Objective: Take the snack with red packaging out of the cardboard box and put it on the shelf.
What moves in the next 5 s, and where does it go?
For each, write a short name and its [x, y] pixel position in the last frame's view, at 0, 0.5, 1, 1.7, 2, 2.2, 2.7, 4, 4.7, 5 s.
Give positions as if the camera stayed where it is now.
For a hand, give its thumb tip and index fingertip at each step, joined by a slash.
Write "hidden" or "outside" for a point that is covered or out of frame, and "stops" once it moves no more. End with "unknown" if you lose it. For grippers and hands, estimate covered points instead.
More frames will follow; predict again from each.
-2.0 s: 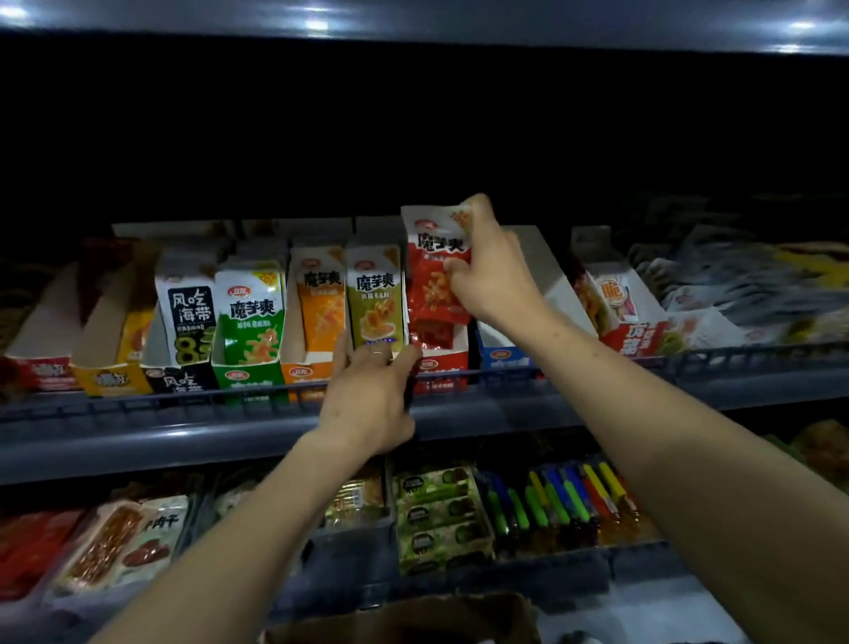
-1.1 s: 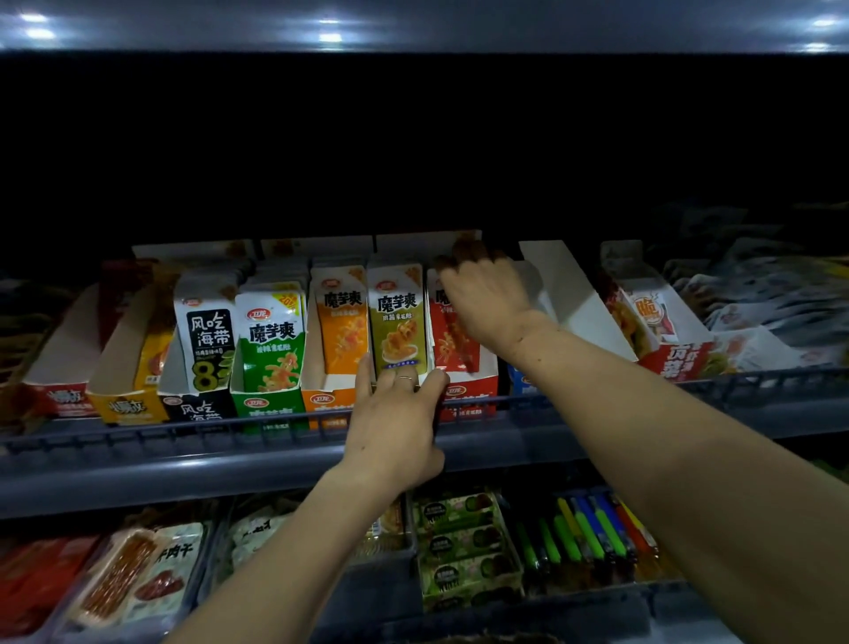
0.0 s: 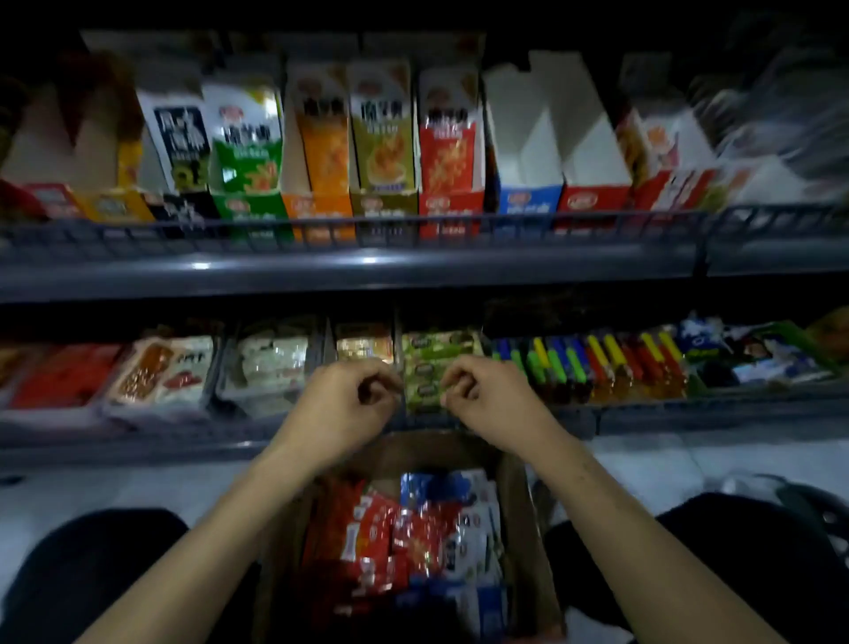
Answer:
red konjac snack packet: [427, 534] [427, 534] [437, 539] [429, 546] [436, 528] [429, 518] [398, 478] [487, 68] [443, 128] [438, 133]
left hand: [388, 394]/[403, 391] [369, 596]/[384, 590] [374, 603]/[385, 598] [382, 592]/[388, 594] [377, 573]/[386, 575] [400, 560]/[381, 515] [383, 487]/[378, 484] [418, 187]/[432, 175] [424, 195]/[424, 203] [416, 202]/[416, 210]
right hand: [443, 393]/[443, 388] [461, 553]/[462, 545] [462, 548]/[468, 529] [445, 559]/[466, 548] [464, 522]/[460, 512] [461, 489]/[454, 477] [416, 454]/[417, 436] [493, 49]/[505, 7] [456, 117]/[454, 75] [460, 123]/[448, 68]

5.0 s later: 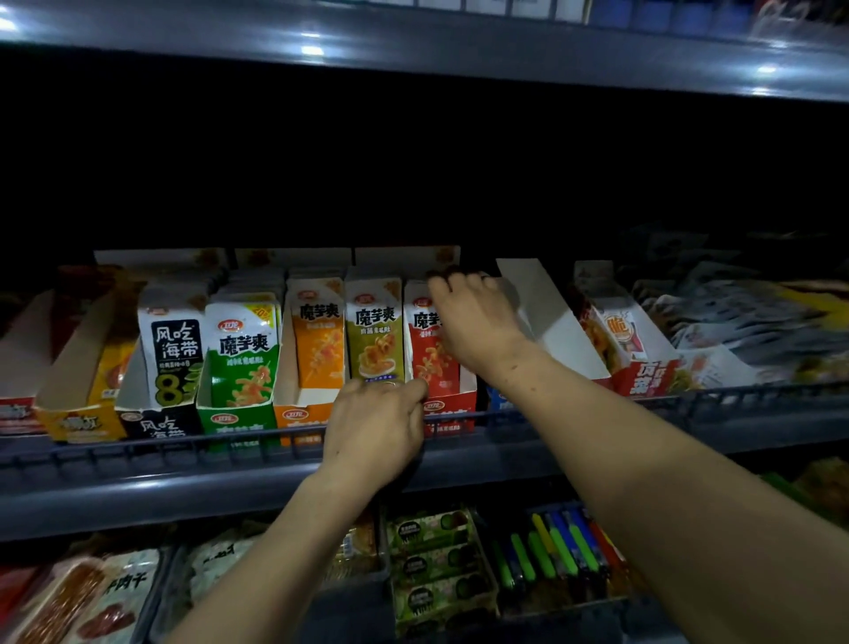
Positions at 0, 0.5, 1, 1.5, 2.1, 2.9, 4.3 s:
left hand: [412, 402]/[411, 410] [416, 395]/[424, 389] [412, 394]/[416, 403] [410, 496]/[423, 471] outside outside outside
right hand: [447, 324]/[434, 281] [479, 344]/[459, 306] [449, 361]/[439, 320] [459, 477]/[453, 469] outside outside outside

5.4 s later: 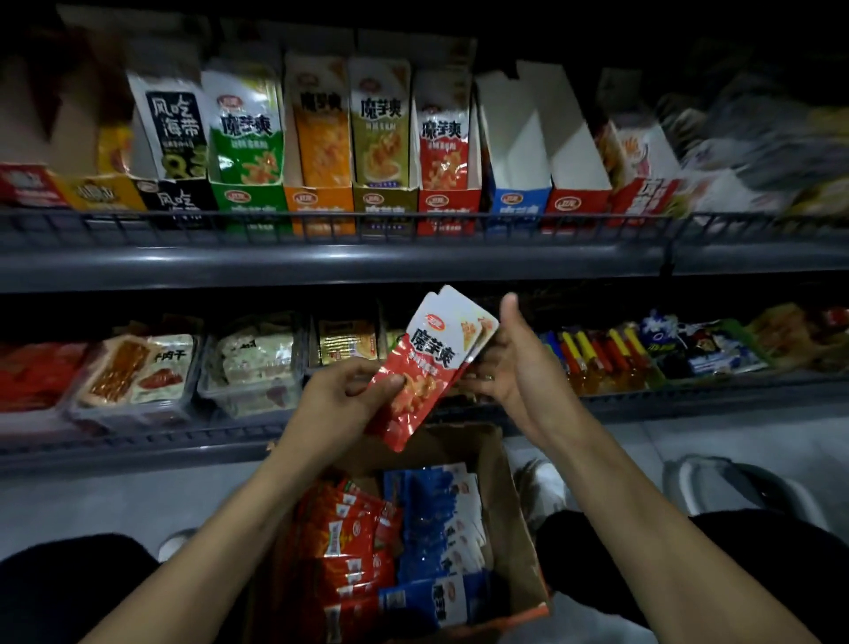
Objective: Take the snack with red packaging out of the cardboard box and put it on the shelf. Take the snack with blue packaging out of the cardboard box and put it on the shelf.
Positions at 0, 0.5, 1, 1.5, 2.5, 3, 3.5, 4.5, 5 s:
red konjac snack packet: [422, 365] [430, 332] [488, 131] [451, 151] [439, 158] [442, 151] stops
blue konjac snack packet: hidden hidden hidden hidden hidden [442, 591] [422, 598] [410, 541] [369, 538]
left hand: [403, 380]/[397, 377] [410, 348]/[381, 376] [409, 234]/[426, 163] [410, 251]/[424, 174] [405, 239]/[417, 195] [378, 441]/[384, 437] [356, 569]/[371, 565] [387, 548]/[388, 524] [367, 565]/[368, 545]
right hand: [493, 303]/[452, 330] [420, 336]/[443, 282] [489, 123]/[514, 80] [452, 138]/[464, 72] [448, 164]/[442, 142] [435, 469]/[438, 459] [442, 592]/[438, 569] [427, 527]/[423, 535] [462, 588]/[446, 568]

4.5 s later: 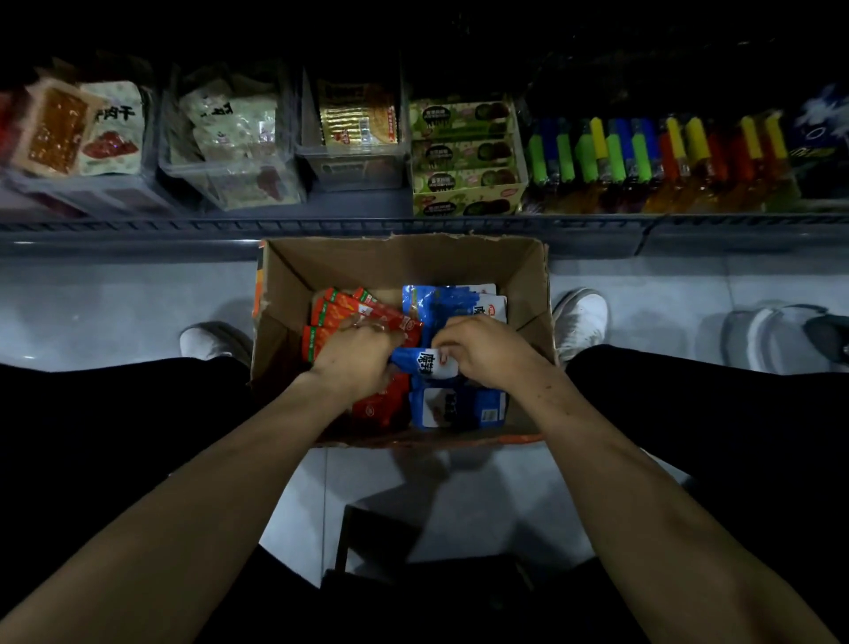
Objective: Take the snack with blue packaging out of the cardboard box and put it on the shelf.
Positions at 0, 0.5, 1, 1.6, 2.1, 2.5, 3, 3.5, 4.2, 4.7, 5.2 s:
blue konjac snack packet: [422, 361] [376, 354] [370, 338] [406, 278] [380, 289] [389, 290] [415, 217] outside hidden outside outside
blue konjac snack packet: [458, 406] [450, 408] [443, 362] [438, 283] [469, 297] [437, 308] hidden hidden hidden hidden hidden
left hand: [398, 363]/[401, 341] [375, 377]/[378, 358] [365, 355]/[371, 357] [412, 331]/[392, 277] [364, 314]/[374, 294] [367, 309]/[374, 300] [390, 244]/[360, 216] outside outside outside outside
right hand: [443, 348]/[438, 355] [476, 403]/[462, 384] [458, 368]/[458, 366] [422, 295]/[414, 266] [471, 250]/[424, 274] [425, 282]/[419, 286] [407, 225]/[415, 183] outside unknown

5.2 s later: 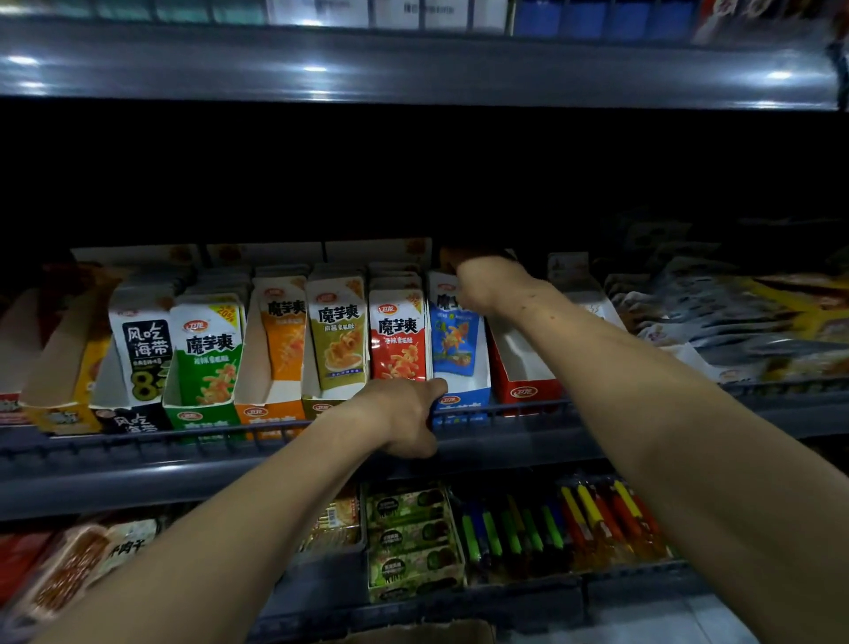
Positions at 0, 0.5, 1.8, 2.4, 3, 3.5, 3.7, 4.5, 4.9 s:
left hand: [436, 440]/[442, 398] [437, 441]/[442, 397] outside outside outside outside outside outside outside
right hand: [458, 288]/[451, 264] [442, 284]/[435, 267] outside outside outside outside outside outside outside

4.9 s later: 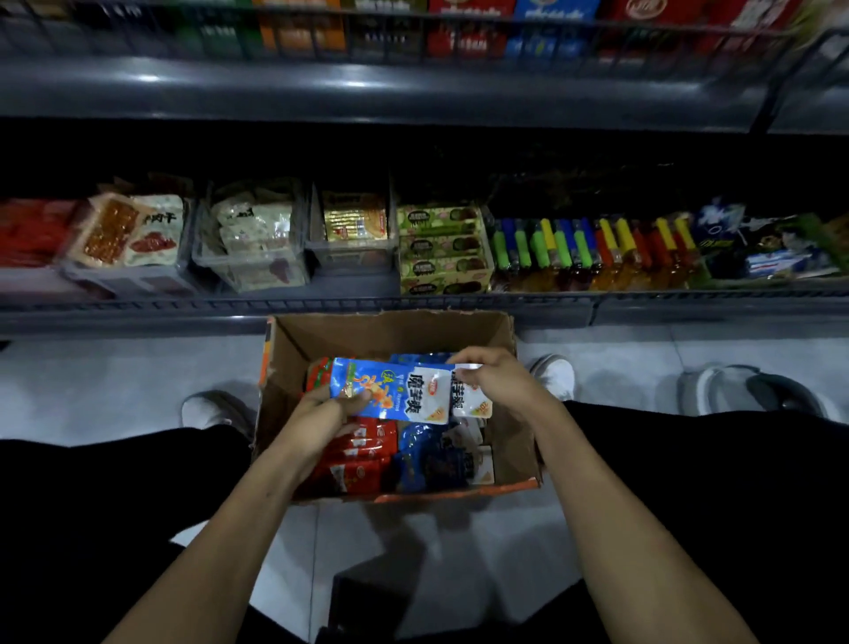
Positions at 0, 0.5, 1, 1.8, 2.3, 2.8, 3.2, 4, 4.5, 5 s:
blue konjac snack packet: [390, 390] [405, 348] [405, 343] [513, 163] outside outside outside outside outside outside
left hand: [372, 397]/[376, 390] [378, 363]/[380, 348] [382, 347]/[392, 348] [469, 217]/[463, 211] outside [506, 20]/outside [503, 35]/outside [513, 41]/outside [505, 39]/outside [416, 173]/[433, 165]
right hand: [457, 369]/[445, 367] [443, 327]/[437, 320] [408, 356]/[421, 333] [491, 201]/[515, 162] outside outside outside outside outside [488, 174]/[483, 164]

